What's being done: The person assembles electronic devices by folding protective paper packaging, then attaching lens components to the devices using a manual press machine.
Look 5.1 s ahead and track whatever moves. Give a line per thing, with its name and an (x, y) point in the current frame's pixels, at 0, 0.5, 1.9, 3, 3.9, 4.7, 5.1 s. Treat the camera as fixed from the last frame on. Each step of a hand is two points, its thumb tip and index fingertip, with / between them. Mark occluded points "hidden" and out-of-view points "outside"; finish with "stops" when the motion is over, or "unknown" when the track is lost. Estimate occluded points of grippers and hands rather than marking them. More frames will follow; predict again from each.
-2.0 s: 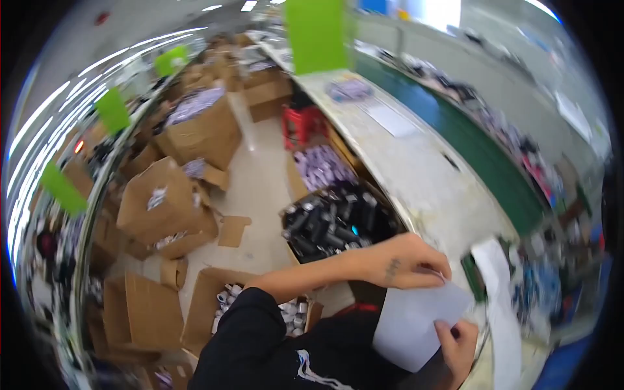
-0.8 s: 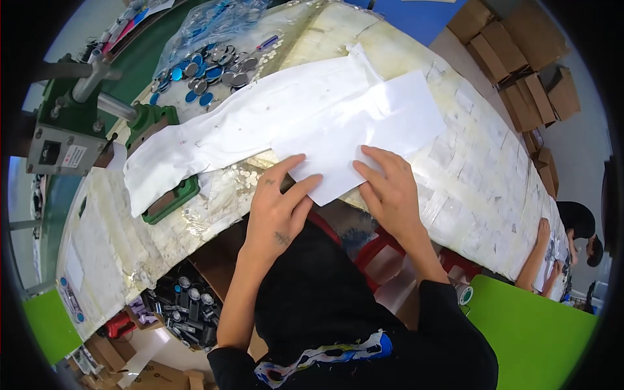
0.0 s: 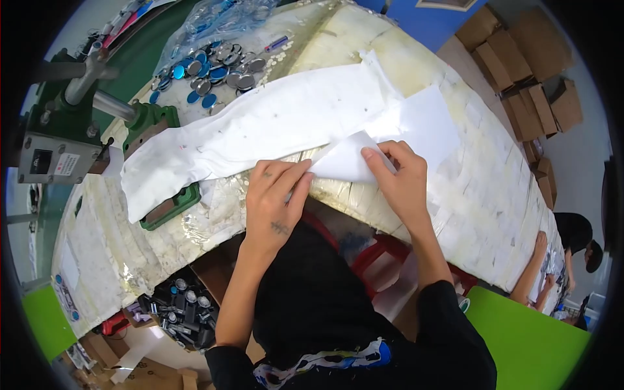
glossy white paper sheet: (390, 136) (398, 128) (393, 139) (386, 157) (388, 142) (390, 140) (394, 137)
left hand: (308, 178)/(308, 166) (324, 180)/(330, 161) (357, 204)/(357, 165) (322, 200)/(351, 190) (354, 177)/(356, 155) (348, 181)/(359, 161) (377, 169)/(382, 139)
right hand: (365, 157)/(370, 156) (370, 149)/(378, 149) (355, 217)/(373, 176) (370, 227)/(366, 210) (404, 180)/(409, 177) (397, 176)/(404, 168) (395, 175)/(401, 166)

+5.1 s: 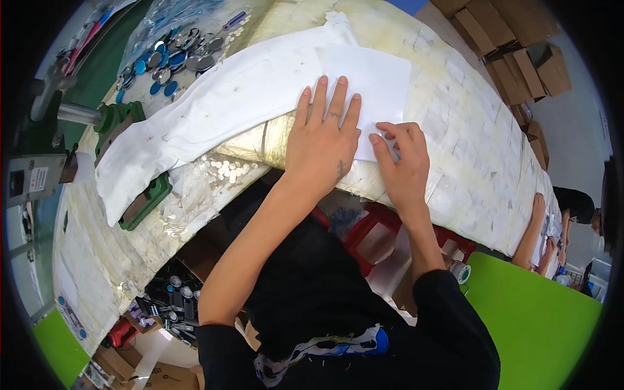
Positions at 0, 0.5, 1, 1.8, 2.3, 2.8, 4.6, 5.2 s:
glossy white paper sheet: (369, 97) (371, 93) (362, 126) (374, 111) (374, 114) (380, 130) (375, 125) (386, 131)
left hand: (354, 133)/(356, 101) (359, 129)/(355, 89) (343, 166)/(336, 121) (328, 120)/(333, 97) (326, 120)/(335, 97) (329, 120)/(344, 93) (370, 148)/(358, 108) (373, 149)/(360, 107)
right hand: (374, 138)/(380, 129) (344, 187)/(370, 136) (357, 199)/(366, 171) (404, 113)/(403, 110) (408, 121)/(408, 113) (405, 157)/(407, 152) (375, 169)/(394, 129) (392, 138)/(394, 136)

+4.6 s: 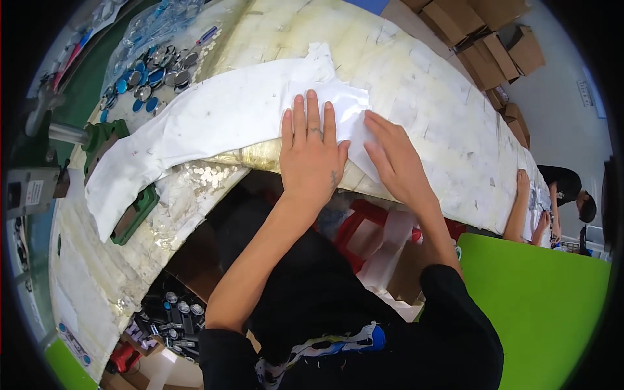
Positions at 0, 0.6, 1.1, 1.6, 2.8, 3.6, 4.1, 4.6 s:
glossy white paper sheet: (347, 119) (358, 124) (239, 205) (204, 276) (220, 280) (200, 291) (193, 285) (221, 255)
left hand: (344, 142)/(329, 105) (348, 143)/(330, 104) (304, 238)/(235, 191) (247, 277)/(213, 259) (248, 280)/(209, 253) (240, 301)/(189, 291) (241, 296)/(190, 290) (254, 288)/(205, 279)
right hand: (351, 162)/(366, 121) (364, 130)/(367, 128) (276, 250)/(274, 232) (229, 315)/(196, 269) (224, 309)/(210, 301) (215, 304)/(207, 301) (212, 313)/(200, 298) (209, 305)/(177, 309)

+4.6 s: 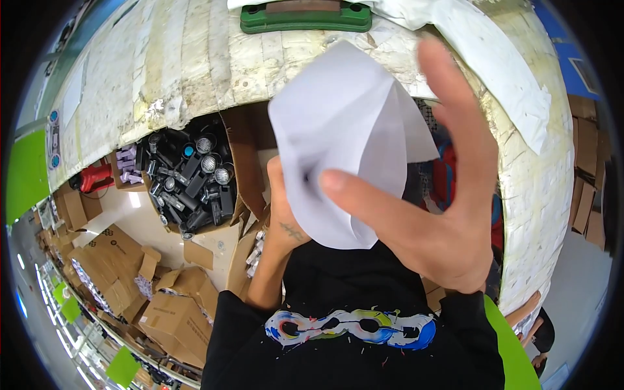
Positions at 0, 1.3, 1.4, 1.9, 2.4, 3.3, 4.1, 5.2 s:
glossy white paper sheet: (341, 141) (279, 156) (272, 156) (405, 123) (483, 113) (528, 105) (526, 111) (517, 107)
left hand: (341, 201)/(298, 151) (329, 205)/(284, 147) (332, 196)/(284, 137) (300, 165)/(280, 112) (423, 108)/(400, 35) (507, 159)/(514, 149) (507, 154)/(520, 147) (493, 184)/(511, 167)
right hand: (366, 189)/(340, 158) (413, 170)/(475, 82) (426, 165)/(483, 85) (526, 128)/(548, 129) (560, 174)/(559, 174) (493, 205)/(507, 192) (546, 179)/(561, 173) (510, 160)/(526, 143)

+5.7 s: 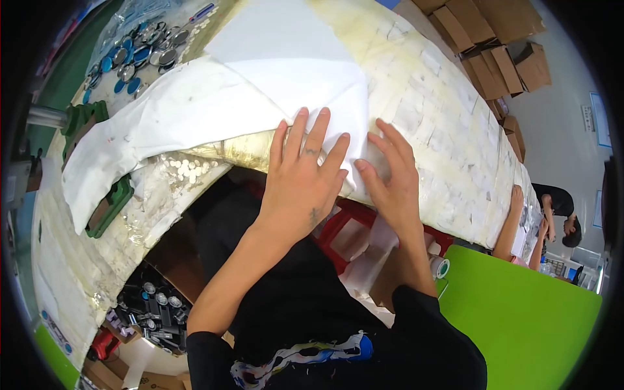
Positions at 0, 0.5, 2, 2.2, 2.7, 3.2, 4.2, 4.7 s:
glossy white paper sheet: (307, 83) (326, 87) (386, 132) (388, 127) (387, 122) (380, 124) (379, 125) (377, 139)
left hand: (339, 172)/(347, 140) (314, 164)/(333, 147) (297, 153)/(295, 139) (297, 141)/(296, 130) (348, 186)/(344, 139) (354, 193)/(343, 143) (347, 199)/(340, 151) (341, 195)/(339, 151)
right hand: (360, 164)/(370, 139) (353, 129)/(358, 109) (360, 143)/(373, 145) (363, 139)/(376, 143) (359, 141)/(372, 142) (360, 140)/(372, 142) (360, 138)/(373, 141) (361, 148)/(379, 121)

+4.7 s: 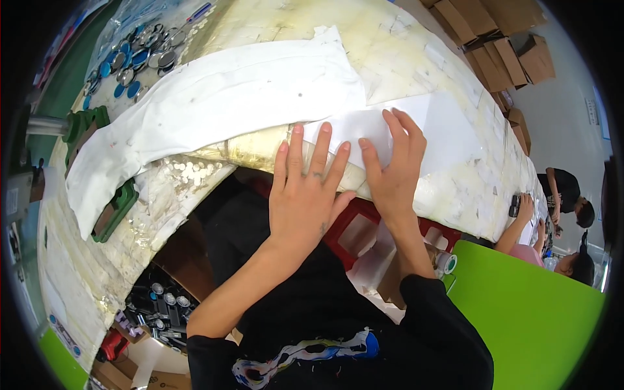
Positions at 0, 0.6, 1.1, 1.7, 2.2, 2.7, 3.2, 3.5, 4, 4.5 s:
glossy white paper sheet: (382, 135) (392, 135) (395, 130) (398, 134) (395, 136) (376, 134) (372, 128) (376, 116) stops
left hand: (348, 191)/(345, 147) (334, 190)/(335, 139) (315, 181)/(322, 135) (305, 189)/(321, 174) (295, 181)/(313, 167) (320, 231)/(331, 223) (315, 203)/(335, 190) (336, 182)/(328, 175) (345, 167)/(334, 140) (344, 162)/(341, 121)
right hand: (367, 143)/(384, 116) (343, 212)/(371, 166) (364, 207)/(392, 174) (354, 193)/(362, 180) (355, 193)/(364, 183) (367, 198)/(371, 189) (383, 191)/(384, 183) (389, 184)/(392, 177) (392, 181)/(396, 179) (391, 181)/(397, 182)

